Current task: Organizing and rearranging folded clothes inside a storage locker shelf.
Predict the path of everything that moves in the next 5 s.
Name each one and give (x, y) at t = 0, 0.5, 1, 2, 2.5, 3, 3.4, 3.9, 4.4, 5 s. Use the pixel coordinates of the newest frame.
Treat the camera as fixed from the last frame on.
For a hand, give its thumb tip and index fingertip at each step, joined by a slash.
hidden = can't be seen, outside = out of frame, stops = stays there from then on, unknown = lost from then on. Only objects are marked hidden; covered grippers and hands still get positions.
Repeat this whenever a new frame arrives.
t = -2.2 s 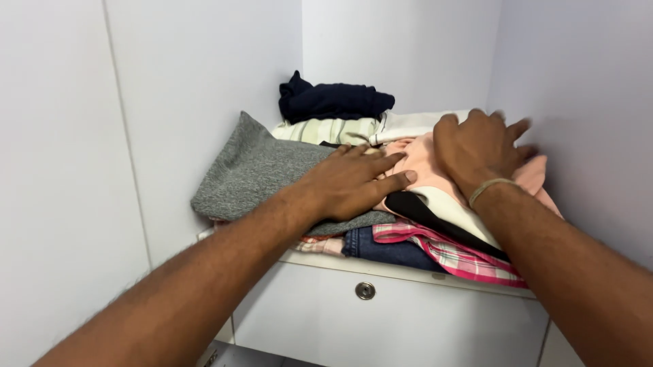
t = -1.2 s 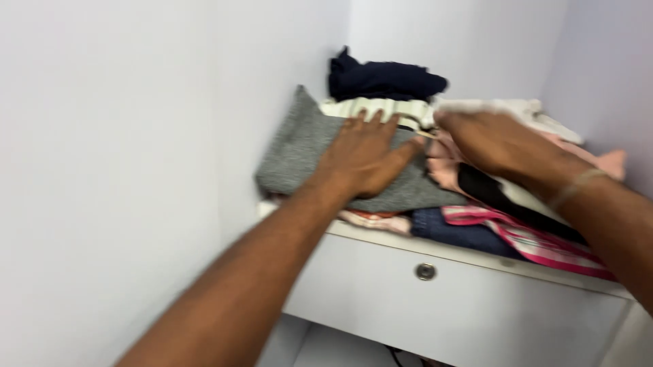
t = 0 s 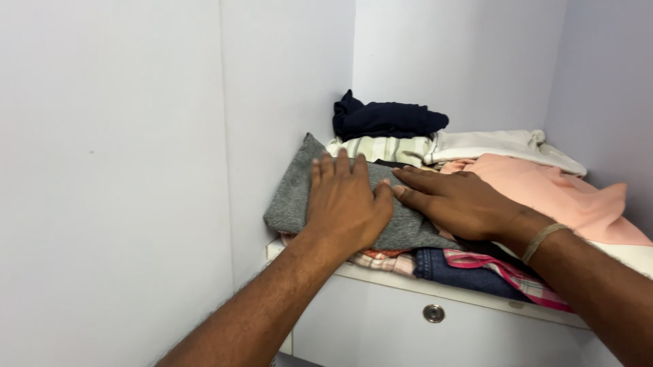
grey folded garment: (342, 202) (341, 195) (342, 194) (334, 191) (341, 194) (349, 202) (345, 201) (330, 213) (318, 200) (329, 206)
peach, white and black garment: (525, 199) (525, 199) (525, 199) (509, 190) (528, 206) stops
left hand: (383, 187)/(355, 161) (460, 189)/(443, 167) (448, 200)/(447, 183) (408, 193)/(399, 169) (400, 182)/(395, 164) (388, 164)/(383, 163) (366, 145)/(367, 144) (370, 151)/(365, 168) (375, 186)/(372, 170) (396, 208)/(380, 184)
right hand: (404, 195)/(399, 174) (464, 142)/(453, 129) (481, 185)/(473, 170) (505, 189)/(523, 155) (400, 162)/(403, 151) (398, 166)/(397, 170) (375, 188)/(379, 159) (362, 201)/(368, 172) (371, 203)/(374, 177) (423, 211)/(420, 200)

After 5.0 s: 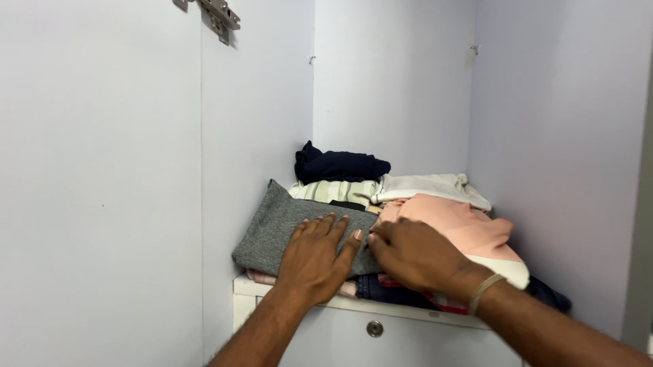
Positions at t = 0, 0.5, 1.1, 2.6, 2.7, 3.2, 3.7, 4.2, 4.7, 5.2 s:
grey folded garment: (301, 236) (307, 233) (311, 236) (304, 239) (302, 240) (315, 239) (318, 245) (333, 246) (320, 243) (316, 241)
peach, white and black garment: (449, 234) (441, 235) (453, 237) (447, 246) (446, 244) (436, 241) (425, 229) stops
left hand: (356, 235)/(343, 217) (370, 234)/(349, 216) (408, 232)/(383, 223) (393, 231)/(380, 227) (387, 231)/(379, 224) (312, 219)/(309, 205) (318, 224)/(317, 211) (327, 209)/(323, 208) (329, 198)/(322, 187) (327, 196)/(317, 171)
right hand: (376, 237)/(375, 229) (437, 238)/(443, 222) (448, 232)/(452, 219) (395, 234)/(392, 221) (390, 233)/(387, 218) (377, 242)/(382, 217) (335, 220)/(337, 212) (340, 213)/(336, 202) (338, 190)/(337, 171) (338, 190)/(344, 168)

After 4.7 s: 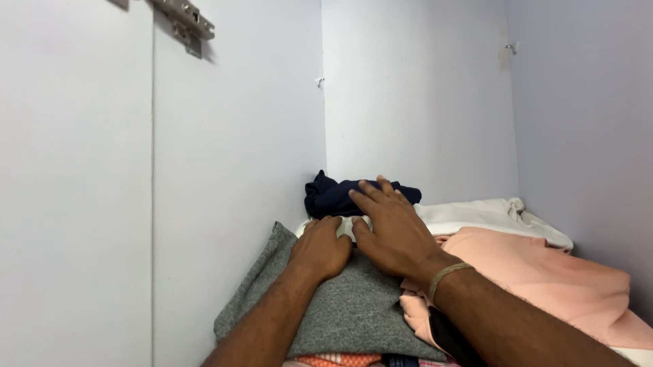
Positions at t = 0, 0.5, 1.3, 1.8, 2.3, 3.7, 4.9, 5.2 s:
grey folded garment: (332, 301) (327, 299) (327, 299) (327, 299) (327, 299) (330, 292) (321, 293) (324, 293)
left hand: (344, 236)/(336, 222) (342, 233)/(330, 202) (367, 227)/(350, 188) (378, 234)/(367, 195) (365, 233)/(362, 207) (359, 248)/(360, 247) (424, 260)/(414, 278) (446, 285)/(421, 299)
right hand: (355, 226)/(353, 200) (355, 225)/(362, 196) (382, 224)/(393, 207) (380, 224)/(393, 213) (360, 222)/(364, 209) (377, 251)/(363, 242) (484, 211)/(461, 211) (484, 273)/(478, 258)

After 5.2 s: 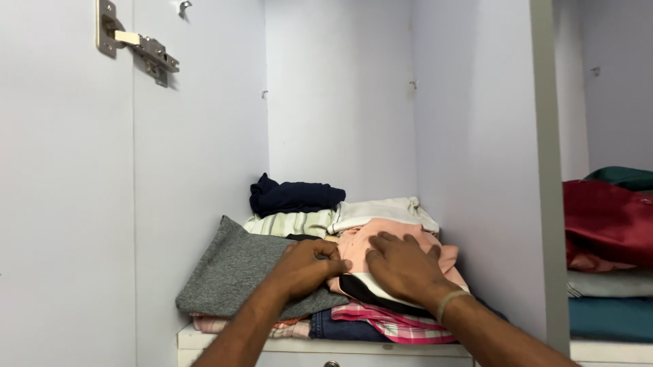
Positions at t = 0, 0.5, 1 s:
peach, white and black garment: (393, 262) (379, 265) (389, 254)
left hand: (349, 262)/(332, 275) (323, 283)/(314, 280) (349, 267)/(351, 247)
right hand: (377, 252)/(376, 242) (371, 252)/(372, 238) (372, 256)/(370, 256)

